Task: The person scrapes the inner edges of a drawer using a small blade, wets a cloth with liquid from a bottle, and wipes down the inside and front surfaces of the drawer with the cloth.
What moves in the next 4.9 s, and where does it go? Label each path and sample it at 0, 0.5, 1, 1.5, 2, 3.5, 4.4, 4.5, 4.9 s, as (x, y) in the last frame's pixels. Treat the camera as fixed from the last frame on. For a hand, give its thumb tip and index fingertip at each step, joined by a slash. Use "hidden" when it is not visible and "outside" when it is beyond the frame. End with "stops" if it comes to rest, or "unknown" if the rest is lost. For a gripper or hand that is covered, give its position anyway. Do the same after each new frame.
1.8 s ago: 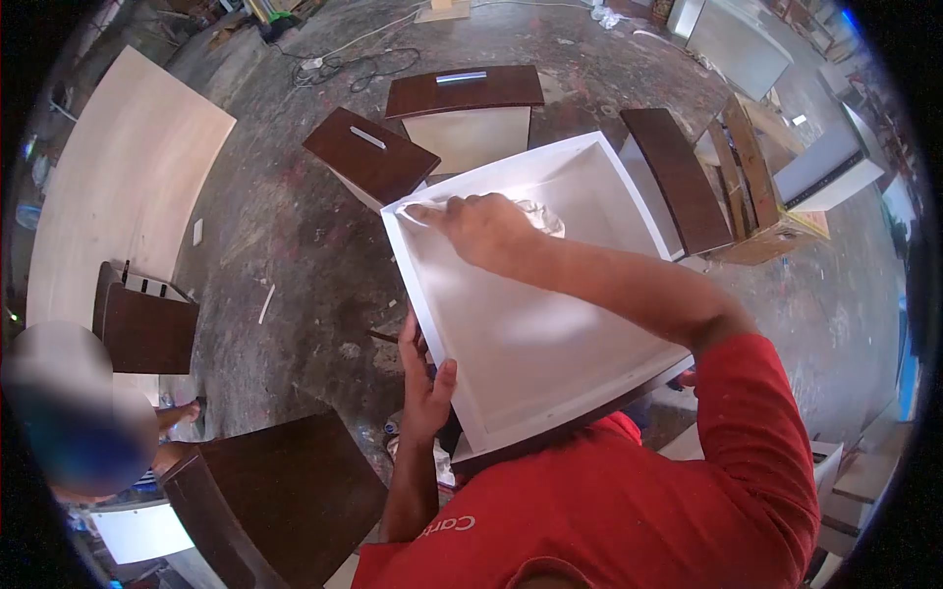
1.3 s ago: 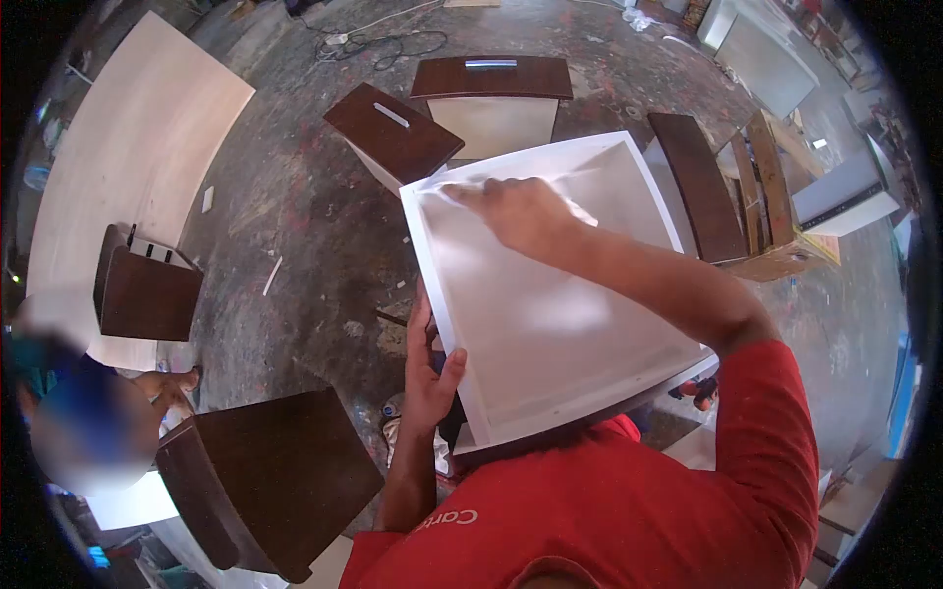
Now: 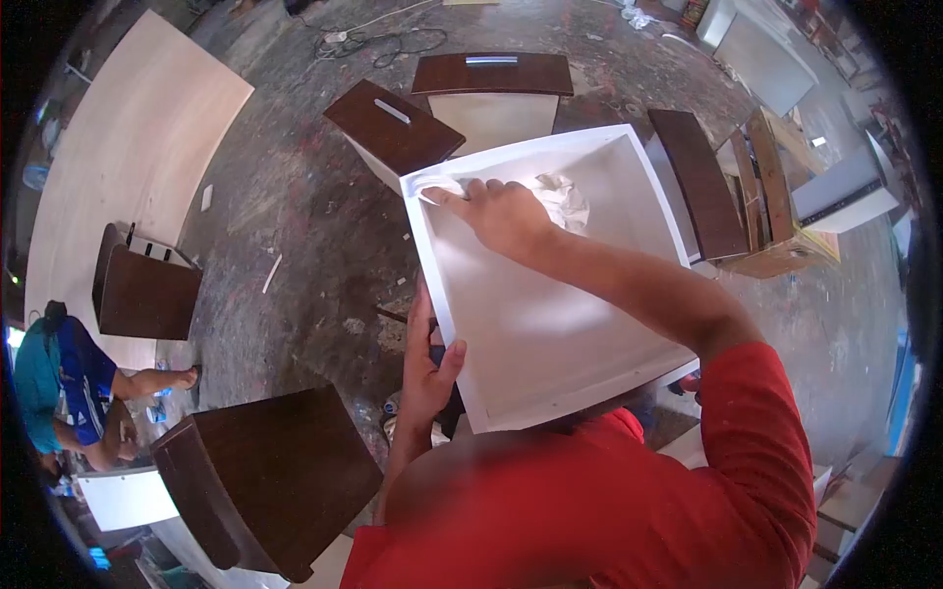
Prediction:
white drawer with dark brown front: (545, 286) (544, 275) (558, 275) (564, 279) (570, 280) hidden (576, 284) stops
white wiping cloth: (554, 200) (573, 200) (586, 234) (593, 242) (603, 245) (590, 262) (606, 247) (601, 261) (600, 267)
left hand: (466, 339)/(428, 283) (467, 345)/(427, 286) (459, 320)/(407, 244) (476, 226)/(461, 159) (480, 228)/(471, 162) unknown
right hand: (483, 208)/(434, 186) (579, 207)/(566, 157) (573, 189)/(570, 136) (566, 188)/(561, 136) (569, 185)/(561, 136) (551, 196)/(541, 145) (602, 189)/(613, 139) (597, 200)/(607, 148) (604, 203)/(612, 155)

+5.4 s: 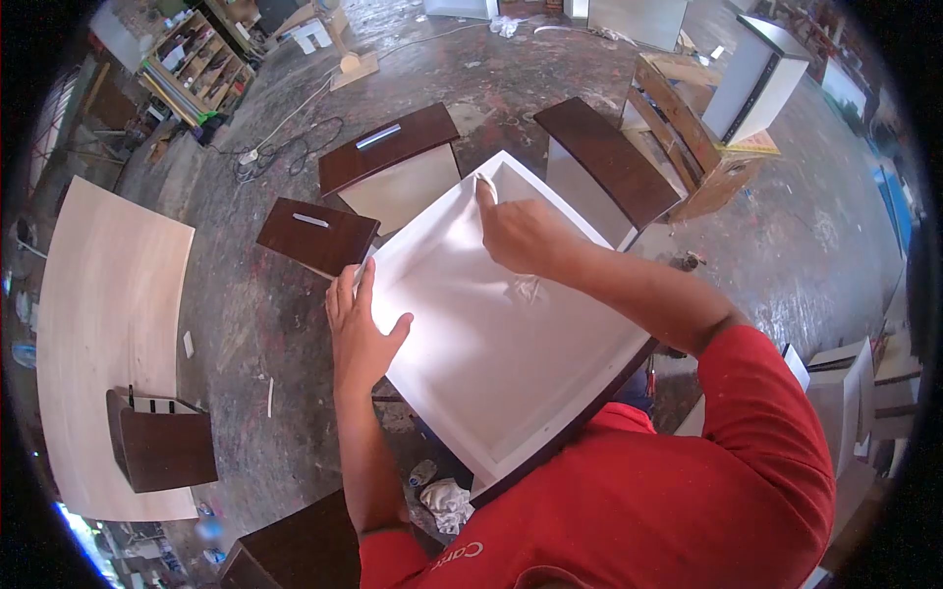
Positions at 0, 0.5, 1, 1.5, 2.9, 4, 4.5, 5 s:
white drawer with dark brown front: (500, 319) (502, 317) (500, 314) (504, 313) (522, 304) (530, 302) (524, 305) (518, 299)
white wiping cloth: (523, 286) (541, 256) (587, 272) (616, 285) (630, 282) (625, 283) (626, 279) (623, 274)
right hand: (506, 224)/(493, 176) (511, 188)/(508, 152) (582, 230)/(567, 197) (630, 287)/(632, 257) (637, 288)/(635, 255) (632, 287)/(628, 254) (634, 287)/(632, 254) (632, 280)/(634, 252)

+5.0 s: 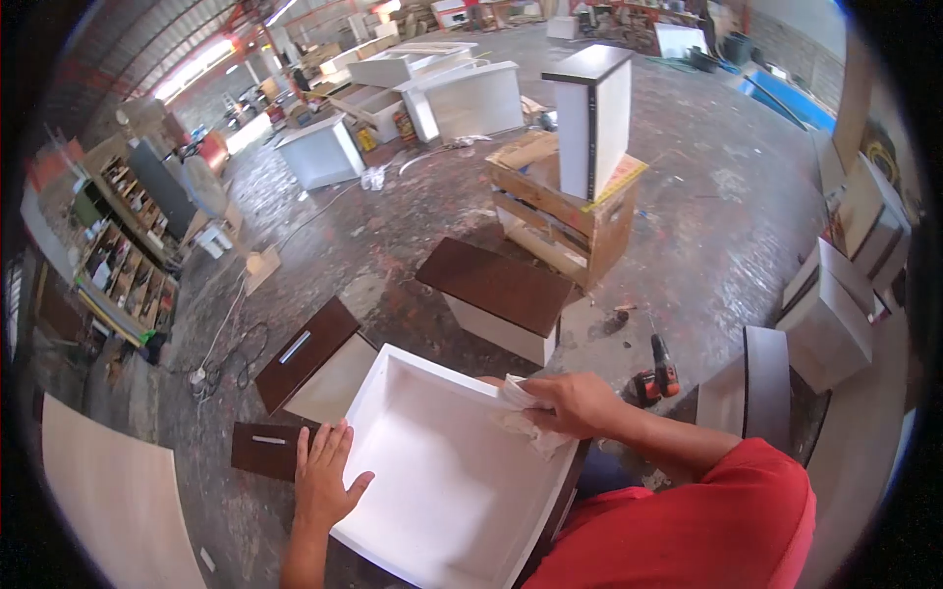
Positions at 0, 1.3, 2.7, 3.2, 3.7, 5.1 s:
white drawer with dark brown front: (445, 471) (422, 504) (425, 482) (428, 478) (442, 472) (450, 466)
left hand: (370, 474)/(347, 430) (361, 474)/(330, 440) (334, 433)/(343, 431) (339, 426)/(344, 428) (348, 397)/(344, 415) (339, 455)/(336, 430)
right hand: (530, 415)/(524, 388) (510, 430)/(519, 382) (521, 416)/(517, 387) (522, 415)/(516, 388) (528, 415)/(527, 388) (521, 424)/(518, 394)

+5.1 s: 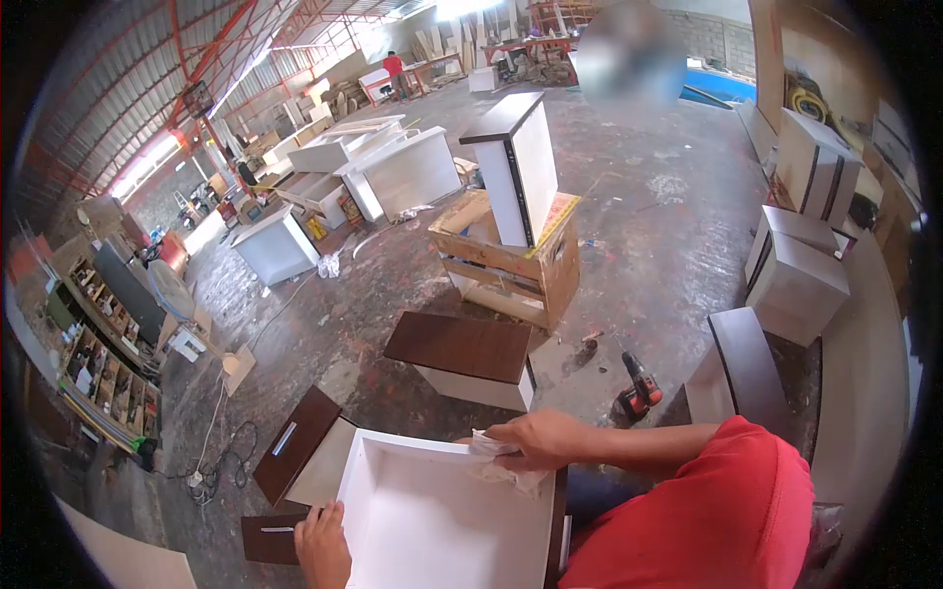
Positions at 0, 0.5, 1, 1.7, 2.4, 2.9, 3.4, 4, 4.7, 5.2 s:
white drawer with dark brown front: (449, 518) (447, 517) (447, 518) (452, 528) (430, 525) (431, 536) (424, 555) (424, 567) (433, 565) (432, 561)
white wiping cloth: (498, 462) (504, 460) (506, 457) (500, 461) (498, 462) (485, 475) (354, 564) (401, 545) (381, 559) (368, 569)
left hand: (343, 526)/(336, 504) (326, 583)/(320, 564) (332, 554)/(319, 559) (360, 451)/(335, 441) (340, 529)/(328, 502) (328, 576)/(310, 560) (342, 588)/(314, 582) (345, 587)/(315, 584) (350, 583)/(315, 580) (354, 582)/(313, 579)
right hand: (502, 465)/(493, 439) (506, 464)/(496, 437) (508, 461)/(501, 436) (507, 465)/(491, 437) (502, 463)/(493, 436) (463, 467)/(447, 445) (376, 566)/(334, 556) (377, 541)/(331, 545) (365, 558)/(318, 555) (361, 568)/(317, 572)

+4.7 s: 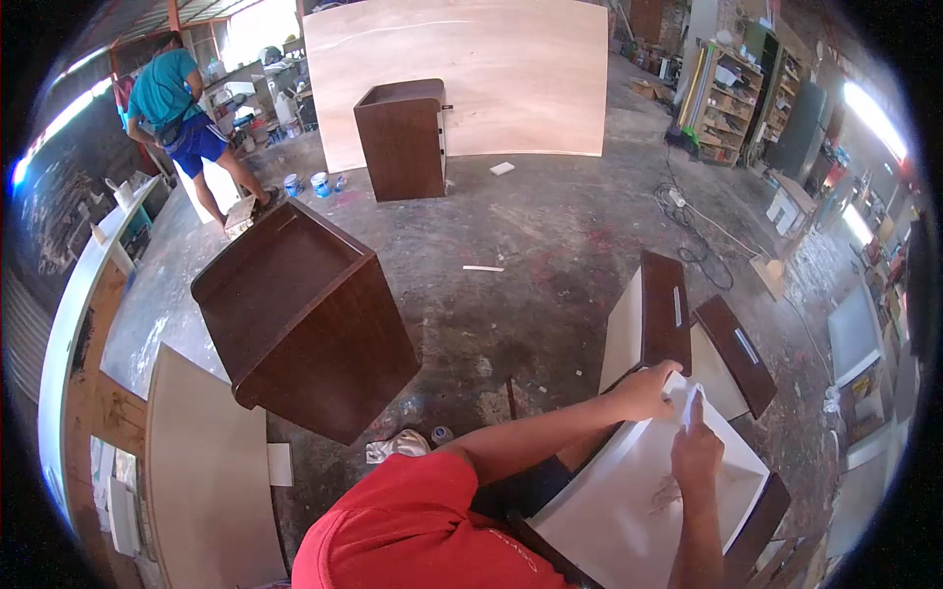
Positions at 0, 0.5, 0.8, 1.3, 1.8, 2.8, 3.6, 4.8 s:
white wiping cloth: (678, 449) (676, 434) (678, 430) (673, 431) (676, 426) (677, 434) (673, 419) (710, 487)
left hand: (668, 407)/(676, 368) (666, 410)/(675, 365) (668, 411)/(678, 358) (663, 410)/(673, 354) (669, 411)/(676, 355) (668, 410)/(673, 354) (664, 405)/(668, 351) (683, 374)/(673, 375)
right hand: (685, 434)/(704, 391) (678, 426)/(691, 382) (679, 424)/(689, 380) (678, 419)/(683, 380) (680, 420)/(687, 382) (681, 425)/(688, 380) (673, 414)/(681, 372) (732, 470)/(751, 442)

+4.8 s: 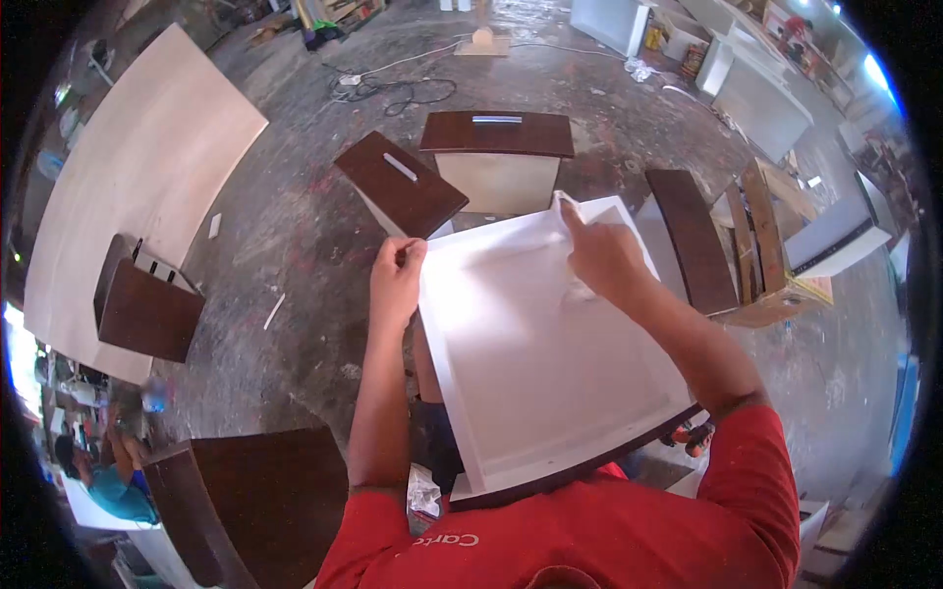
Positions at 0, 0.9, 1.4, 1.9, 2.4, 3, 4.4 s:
white drawer with dark brown front: (548, 346) (555, 343) (551, 349) (538, 354) (508, 358) (506, 362) (530, 353)
white wiping cloth: (578, 280) (637, 300) (654, 347) (649, 346) (645, 344) (651, 340) (425, 289)
left hand: (420, 242)/(418, 248) (428, 284)/(404, 248) (444, 353)/(422, 306) (445, 403)/(418, 353) (426, 280)/(380, 248) (467, 401)/(405, 349) (487, 478)/(442, 407)
right hand: (579, 245)/(569, 203) (647, 279)/(660, 267) (666, 325)/(679, 318) (665, 323)/(675, 312) (654, 318)/(671, 293) (663, 315)/(676, 291) (459, 311)/(412, 287)

